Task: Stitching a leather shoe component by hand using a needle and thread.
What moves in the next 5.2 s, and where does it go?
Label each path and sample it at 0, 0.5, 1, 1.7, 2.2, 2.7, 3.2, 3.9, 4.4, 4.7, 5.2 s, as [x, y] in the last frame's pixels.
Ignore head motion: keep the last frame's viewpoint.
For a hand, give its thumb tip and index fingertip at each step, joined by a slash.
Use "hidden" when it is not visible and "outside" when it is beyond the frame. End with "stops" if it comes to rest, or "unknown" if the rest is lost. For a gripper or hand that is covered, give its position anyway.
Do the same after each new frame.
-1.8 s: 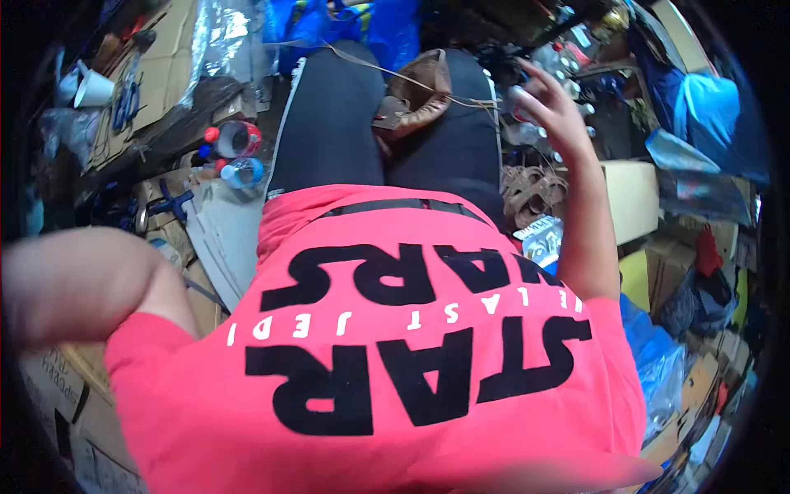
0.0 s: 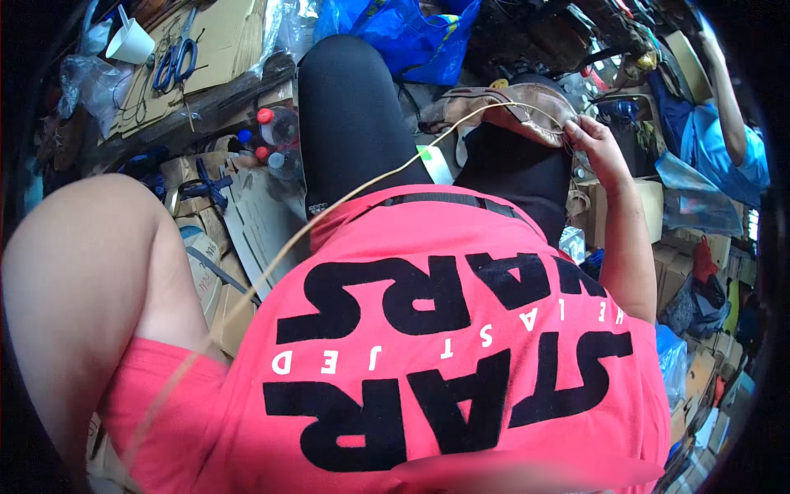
brown leather shoe: [509, 111] [508, 92] [537, 135] [554, 147] [536, 121] [533, 118] [521, 102] [445, 74] [443, 82] [454, 93] [422, 90]
long tan thread: [401, 167] [337, 112] [342, 87] [353, 41] [357, 41] [360, 49] [380, 62] [451, 79] [456, 91] [439, 86] [397, 75]
right hand: [565, 123]/[563, 130] [566, 98]/[558, 99] [603, 166]/[596, 156] [610, 193]/[604, 184] [590, 166]/[584, 162] [597, 165]/[587, 158] [581, 146]/[573, 141] [465, 79]/[464, 82] [459, 81]/[459, 86] [467, 83]/[473, 80] [452, 101]/[463, 104]

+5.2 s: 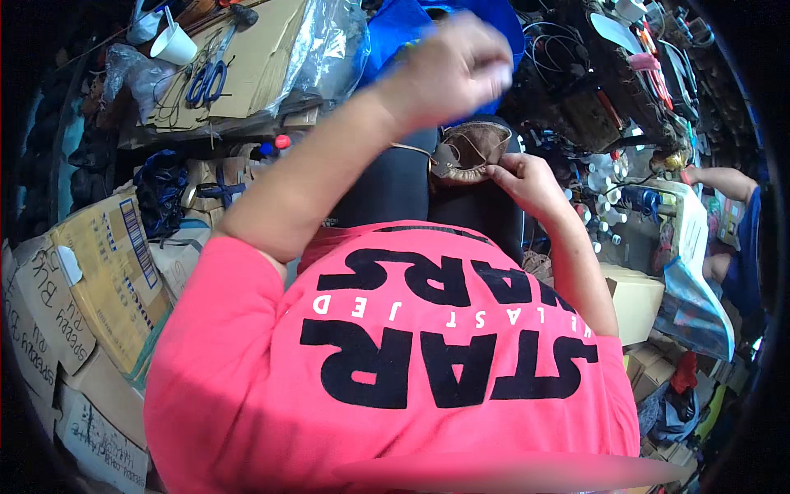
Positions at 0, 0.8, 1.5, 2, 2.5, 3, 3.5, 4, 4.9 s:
brown leather shoe: [469, 152] [472, 167] [478, 165] [477, 166] [476, 164] [488, 160] [482, 149] [491, 150] [490, 154]
long tan thread: [452, 146] [519, 178] [506, 173] [509, 174] [506, 173] [496, 162] [450, 116] [497, 147] [502, 155]
metal stitching needle: hidden [533, 170] [516, 159] [516, 162] [516, 164] [516, 158] [517, 151] stops
left hand: [504, 79]/[504, 64] [504, 157]/[506, 152] [494, 163]/[515, 162] [500, 167]/[515, 165] [500, 167]/[516, 162] [482, 163]/[479, 154] [321, 58]/[341, 50] [470, 142]/[478, 138] [483, 146]/[494, 145]
right hand: [493, 168]/[502, 172] [547, 189]/[542, 180] [523, 186]/[517, 173] [523, 182]/[515, 174] [516, 180]/[512, 172] [503, 153]/[504, 154] [509, 153]/[517, 141] [522, 171]/[519, 157] [527, 169]/[516, 159]

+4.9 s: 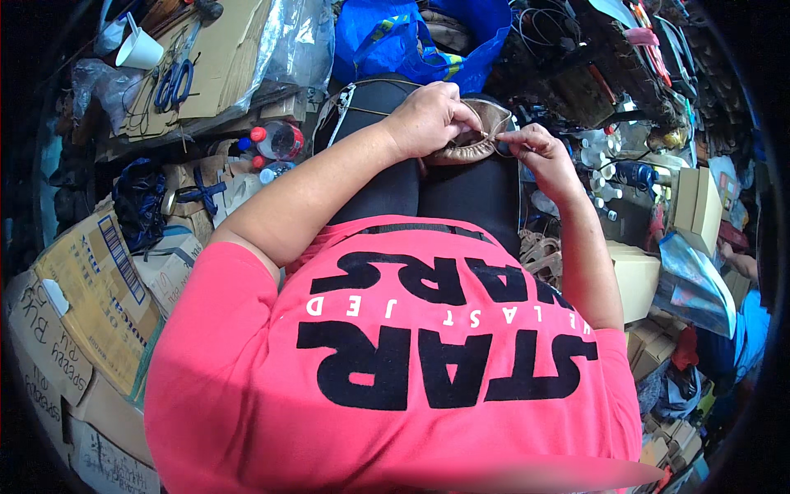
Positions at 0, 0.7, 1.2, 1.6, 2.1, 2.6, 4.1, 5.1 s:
long tan thread: [485, 136] [483, 131] [488, 133] [502, 145] [487, 128] [488, 121] [450, 117] [488, 133]
metal stitching needle: [501, 126] [497, 121] [501, 134] [514, 145] hidden hidden [546, 134] [500, 126]
left hand: [463, 127]/[476, 125] [466, 130]/[476, 124] [469, 128]/[466, 122] [473, 128]/[474, 124] [464, 127]/[466, 122] [496, 88]/[492, 94] [401, 80]/[408, 68] [481, 133]/[496, 131]
right hand: [513, 150]/[501, 139] [501, 149]/[496, 132] [504, 142]/[507, 139] [525, 159]/[527, 159] [510, 141]/[505, 136] [560, 77]/[546, 74] [558, 153]/[552, 139] [512, 150]/[504, 139]

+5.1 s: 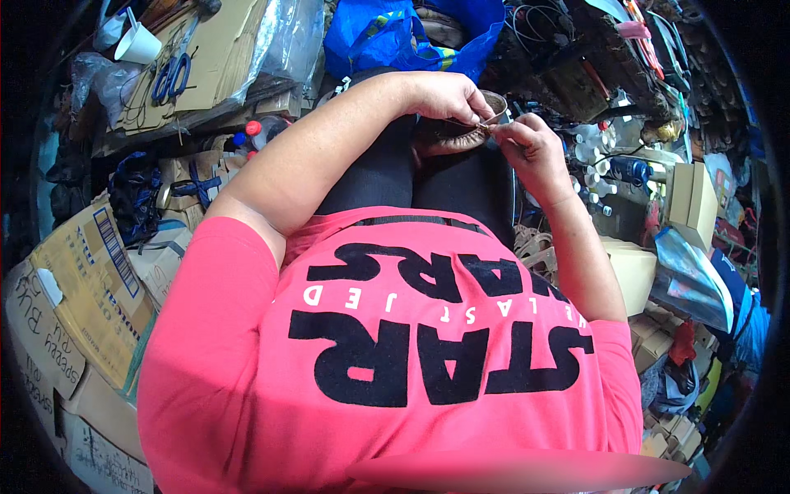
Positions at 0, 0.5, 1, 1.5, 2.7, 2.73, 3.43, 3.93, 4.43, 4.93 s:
brown leather shoe: [454, 130] [453, 130] [455, 129] [455, 121] [458, 125] [460, 125] [461, 124] [473, 127] [454, 133] [455, 140]
long tan thread: [481, 126] [476, 117] [474, 123] [437, 116] [474, 115] [477, 117] [460, 103] [389, 94] [516, 165] [485, 130]
left hand: [474, 126]/[490, 124] [474, 123]/[491, 116] [470, 110]/[475, 92] [397, 120]/[386, 116] [452, 84]/[452, 86] [459, 98]/[455, 97] [394, 30]/[395, 49] [461, 158]/[457, 143] [481, 122]/[484, 103] [487, 123]/[483, 118]
right hand: [505, 143]/[497, 132] [509, 133]/[493, 128] [494, 128]/[490, 125] [494, 140]/[499, 139] [549, 105]/[539, 129] [550, 105]/[540, 130] [565, 131]/[559, 156] [485, 123]/[495, 112] [563, 203]/[569, 187] [489, 146]/[493, 145]

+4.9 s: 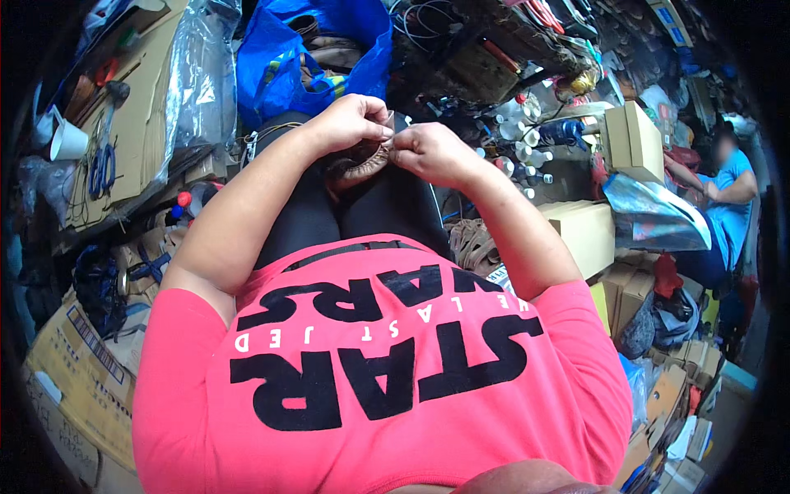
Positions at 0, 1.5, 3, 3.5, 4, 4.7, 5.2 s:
brown leather shoe: [360, 163] [364, 149] stops
left hand: [389, 136]/[384, 132] [377, 133]/[393, 128] [387, 131]/[396, 130] [391, 138]/[401, 134] [390, 135]/[391, 125] [346, 148]/[365, 133] [364, 138]/[374, 132]
right hand: [394, 158]/[399, 155] [421, 145]/[412, 136] [413, 149]/[407, 138] [417, 147]/[407, 140] [417, 146]/[408, 139] [410, 161]/[401, 147] [420, 147]/[403, 139]

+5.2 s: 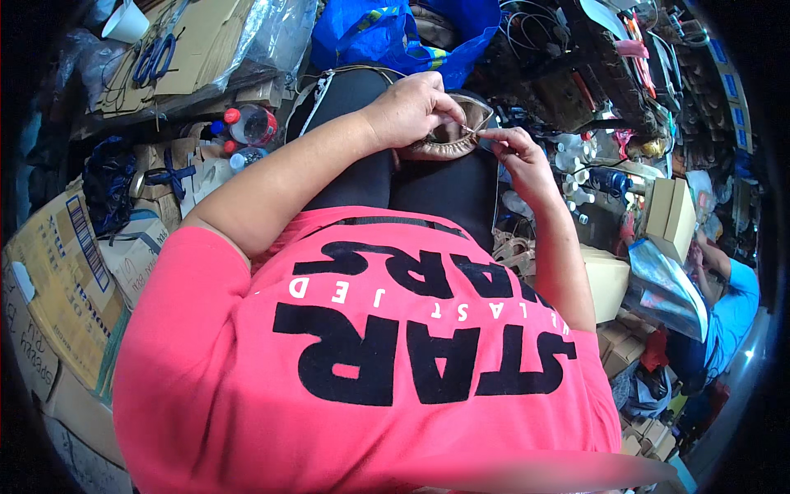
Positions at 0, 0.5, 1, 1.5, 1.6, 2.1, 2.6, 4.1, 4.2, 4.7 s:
long tan thread: [469, 128] [469, 131] [474, 137] [471, 129] [471, 131] [482, 136] [489, 142] [406, 112] [428, 114] [399, 100]
metal stitching needle: [484, 125] [484, 124] [483, 125] [480, 120] [483, 123] [499, 134] [505, 117] hidden [505, 123] [549, 153]
left hand: [447, 119]/[459, 117] [445, 120]/[460, 120] [456, 130]/[469, 128] [459, 129]/[465, 120] [463, 131]/[467, 121] [453, 119]/[455, 114] [458, 123]/[455, 121] [252, 48]/[252, 21] [373, 93]/[386, 62] [313, 56]/[314, 46]
right hand: [494, 148]/[482, 135] [496, 149]/[482, 135] [489, 151]/[480, 138] [479, 139]/[479, 129] [476, 136]/[479, 130] [489, 145]/[490, 138] [521, 129]/[521, 121] [563, 193]/[572, 171] [515, 163]/[517, 141] [553, 165]/[546, 154]

